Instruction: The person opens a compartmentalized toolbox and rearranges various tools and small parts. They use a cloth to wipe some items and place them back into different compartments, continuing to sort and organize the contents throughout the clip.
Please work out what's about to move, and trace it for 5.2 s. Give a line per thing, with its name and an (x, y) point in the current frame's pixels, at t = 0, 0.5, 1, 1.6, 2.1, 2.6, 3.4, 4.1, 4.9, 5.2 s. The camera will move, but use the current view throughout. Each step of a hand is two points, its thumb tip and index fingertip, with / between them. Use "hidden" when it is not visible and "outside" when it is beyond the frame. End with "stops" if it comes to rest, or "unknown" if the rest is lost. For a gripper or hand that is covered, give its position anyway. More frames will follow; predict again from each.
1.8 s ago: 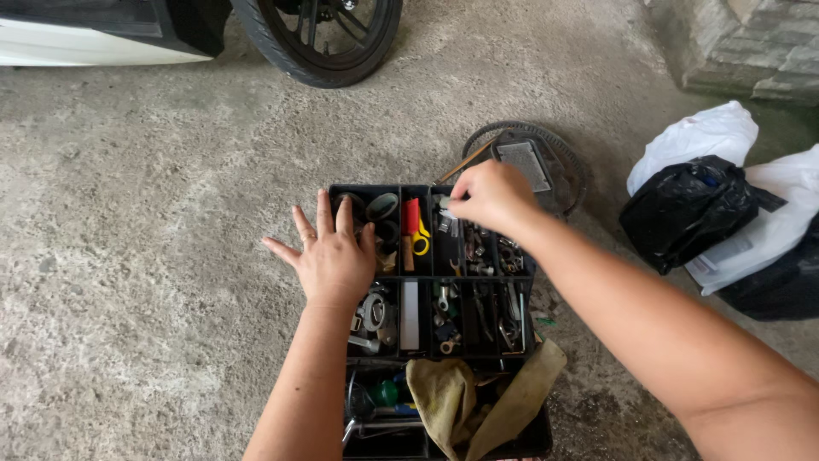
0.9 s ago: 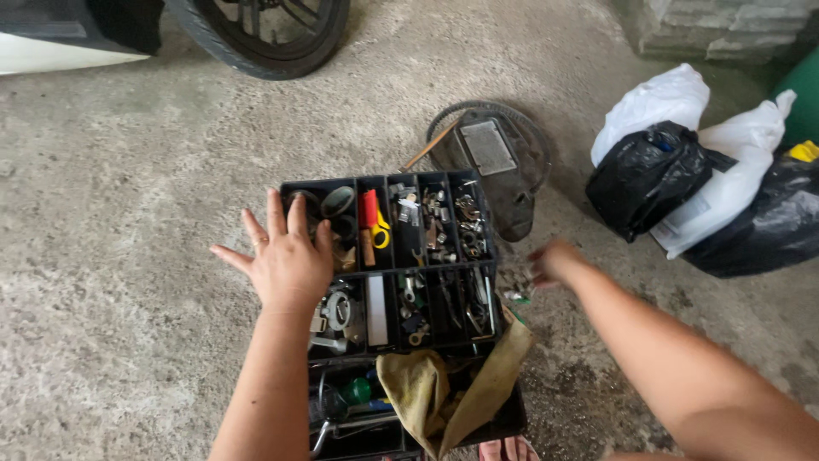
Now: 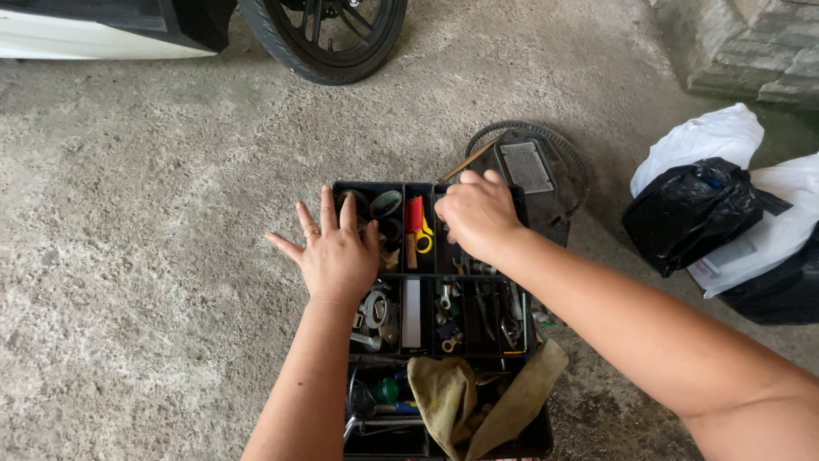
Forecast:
right hand: (453, 239)/(453, 227) (456, 214)/(450, 214) (569, 221)/(565, 222) (578, 248)/(577, 241) (455, 203)/(445, 192) (452, 236)/(444, 201) (449, 226)/(448, 204) (545, 239)/(545, 242) (522, 205)/(522, 195) (460, 270)/(462, 254)

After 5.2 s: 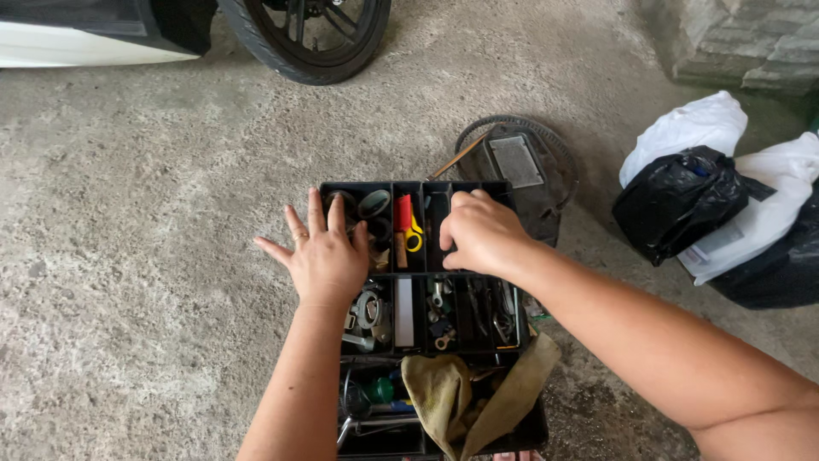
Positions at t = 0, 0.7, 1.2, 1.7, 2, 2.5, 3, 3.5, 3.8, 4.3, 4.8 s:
stained yellowish cloth: (473, 407) (473, 407) (473, 407) (473, 407) (473, 407) (473, 407) (473, 407) (473, 407) (473, 407) (473, 407) (490, 376)
small light-blue part: hidden hidden (448, 197) (453, 187) (456, 182) hidden hidden hidden hidden hidden hidden
small yellow fork connector: (448, 262) (448, 262) (448, 262) (448, 262) (448, 262) (447, 261) (446, 260) (485, 179) hidden hidden hidden
right hand: (451, 267)/(452, 251) (433, 243)/(434, 217) (450, 183)/(453, 178) (434, 210)/(433, 198) (452, 172)/(449, 173) (454, 255)/(453, 246) (454, 260)/(441, 257) (488, 176)/(480, 170) (551, 228)/(550, 234) (543, 265)/(543, 262) (577, 315)/(570, 317)

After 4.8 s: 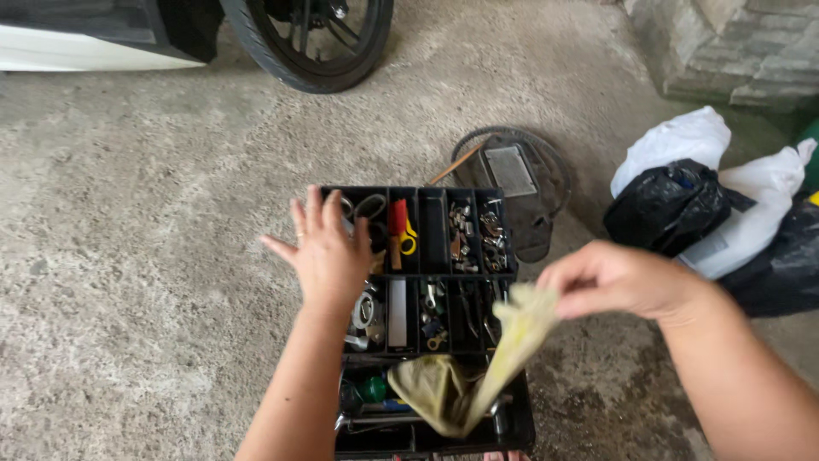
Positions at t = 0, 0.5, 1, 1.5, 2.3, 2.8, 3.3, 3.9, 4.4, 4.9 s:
stained yellowish cloth: (480, 371) (479, 306) (470, 293) (464, 320) (477, 301) (474, 314) (462, 274) (462, 283) (463, 295) (453, 313)
left hand: (361, 216)/(332, 190) (473, 247)/(466, 234) (425, 293)/(408, 263) (421, 291)/(407, 276) (424, 289)/(405, 275) (426, 289)/(406, 276) (416, 285)/(407, 274) (424, 291)/(406, 275) stops
right hand: (565, 315)/(558, 317) (503, 250)/(499, 248) (447, 209)/(451, 217) (438, 273)/(437, 275) (430, 220)/(440, 213) (450, 279)/(459, 278) (468, 185)/(467, 187) (439, 220)/(440, 224) (438, 235)/(446, 232) (440, 282)/(453, 283)

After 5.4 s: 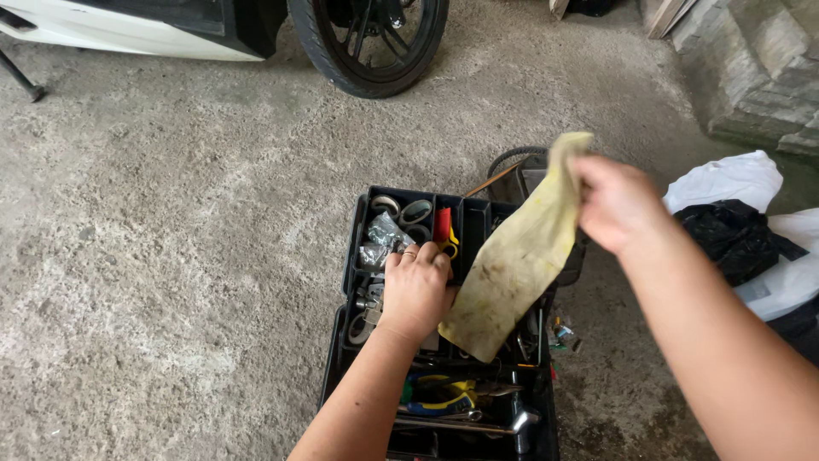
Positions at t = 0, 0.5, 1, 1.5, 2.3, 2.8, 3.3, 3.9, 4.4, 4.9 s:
stained yellowish cloth: (518, 259) (494, 293) (506, 288) (494, 289) (486, 311) (505, 282) (487, 314) (498, 291) (497, 299) (508, 278)
right hand: (575, 159)/(560, 158) (473, 231)/(471, 235) (499, 225)/(493, 223) (479, 227)/(485, 229) (470, 278)/(480, 281) (478, 207)/(489, 221) (482, 279)/(483, 286) (484, 219)/(489, 221) (485, 246)/(491, 250) (510, 209)/(512, 215)

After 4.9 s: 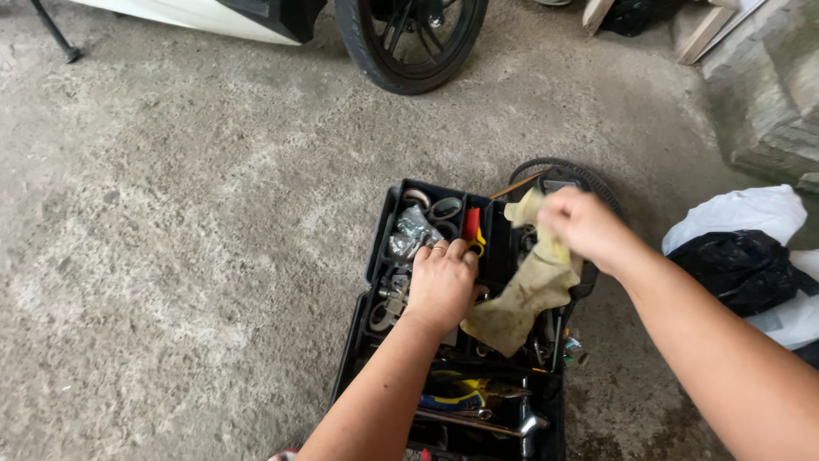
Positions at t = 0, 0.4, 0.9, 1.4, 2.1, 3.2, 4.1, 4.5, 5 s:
stained yellowish cloth: (527, 282) (513, 298) (509, 303) (498, 321) (508, 300) (537, 272) (555, 293) (537, 323) (548, 304)
left hand: (483, 292)/(467, 266) (482, 292)/(466, 266) (481, 292)/(465, 266) (481, 292)/(465, 268) (480, 295)/(464, 272) (478, 294)/(465, 271) (496, 287)/(484, 273) (496, 290)/(479, 280) (497, 290)/(482, 281)
right hand: (537, 214)/(537, 220) (499, 226)/(498, 229) (501, 227)/(506, 225) (516, 283)/(509, 287) (496, 229)/(497, 236) (591, 219)/(564, 216) (523, 218)/(514, 220) (514, 265)/(518, 267) (514, 221)/(510, 224)

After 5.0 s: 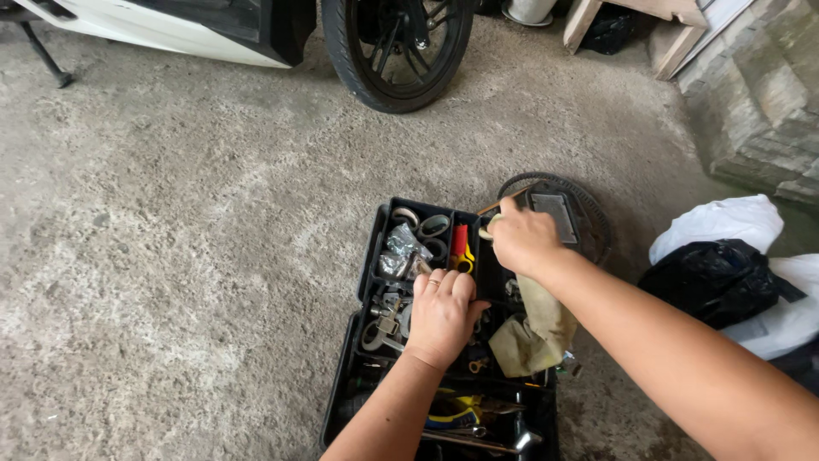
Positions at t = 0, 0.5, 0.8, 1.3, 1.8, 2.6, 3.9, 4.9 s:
stained yellowish cloth: (537, 318) (535, 312) (533, 309) (530, 298) (522, 328) (522, 321) stops
right hand: (502, 236)/(498, 239) (497, 226)/(497, 219) (485, 235)/(486, 219) (487, 226)/(501, 203) (494, 243)/(498, 242) (484, 235)/(485, 237) (503, 256)/(506, 249) (485, 253)/(488, 256)

